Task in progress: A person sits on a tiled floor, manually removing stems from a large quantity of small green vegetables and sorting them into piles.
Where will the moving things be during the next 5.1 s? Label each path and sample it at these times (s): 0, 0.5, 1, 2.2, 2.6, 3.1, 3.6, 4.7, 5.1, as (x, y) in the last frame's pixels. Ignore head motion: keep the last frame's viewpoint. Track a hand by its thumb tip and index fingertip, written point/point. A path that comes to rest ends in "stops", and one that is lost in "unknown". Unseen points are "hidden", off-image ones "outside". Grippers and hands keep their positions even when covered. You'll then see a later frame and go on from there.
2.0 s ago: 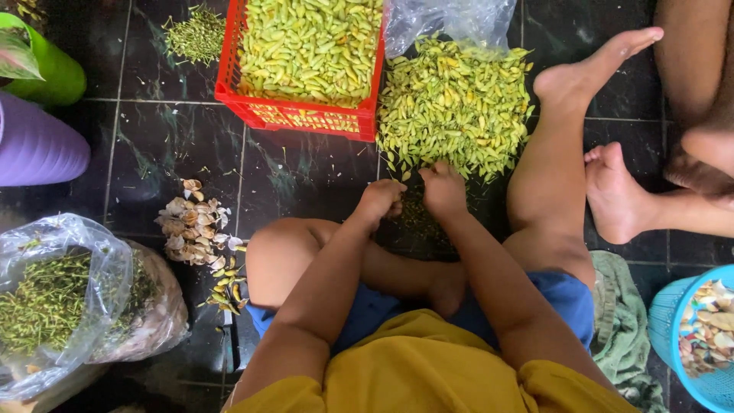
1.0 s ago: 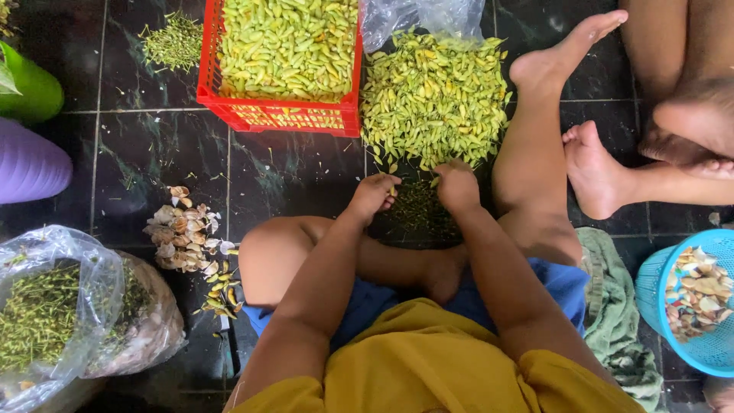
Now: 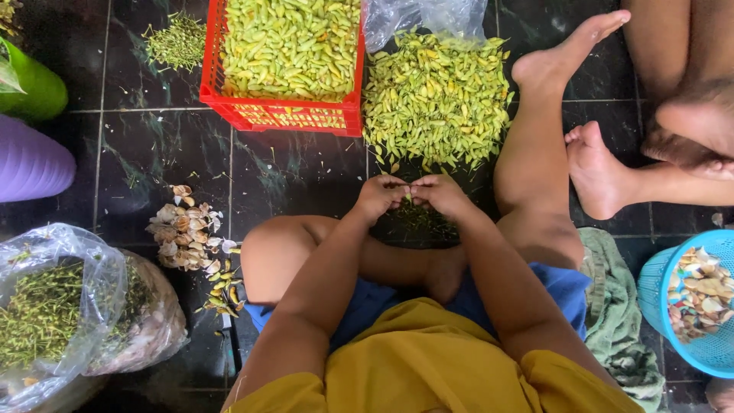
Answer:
small green chili pepper: (408, 195) (394, 184) hidden hidden hidden hidden hidden hidden hidden
left hand: (408, 189)/(403, 185) (392, 176)/(392, 179) (401, 180)/(398, 185) (390, 178)/(387, 183) (383, 178)/(386, 182) (382, 180)/(379, 182) (385, 185)/(387, 193) (380, 166)/(381, 164) (388, 175)/(384, 176)
right hand: (411, 191)/(412, 190) (415, 196)/(415, 197) (428, 183)/(433, 183) (396, 184)/(402, 183) (399, 184)/(404, 186) (395, 171)/(400, 172) (390, 172)/(398, 177) (394, 173)/(396, 174) (397, 176)/(399, 178)

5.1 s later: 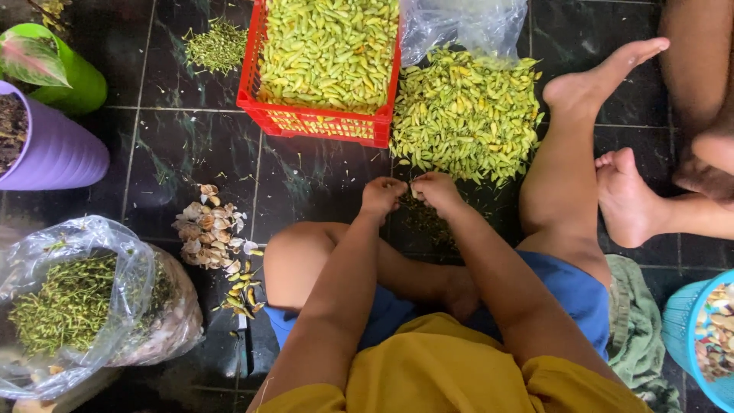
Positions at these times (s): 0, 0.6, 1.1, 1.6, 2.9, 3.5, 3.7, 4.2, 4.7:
small green chili pepper: hidden hidden hidden hidden (426, 190) (424, 207) (424, 205) hidden hidden
left hand: (405, 185)/(400, 185) (405, 199)/(401, 208) (394, 192)/(396, 191) (412, 194)/(413, 192) (423, 203)/(420, 201) (424, 197)/(423, 195) (421, 195)/(421, 193) (420, 198)/(416, 200) (431, 206)/(422, 204)
right hand: (413, 187)/(415, 189) (410, 183)/(409, 183) (410, 182)/(413, 178) (428, 200)/(427, 202) (423, 210)/(426, 206) (430, 214)/(428, 212) (431, 214)/(428, 212) (431, 217)/(430, 219) (432, 208)/(432, 209)

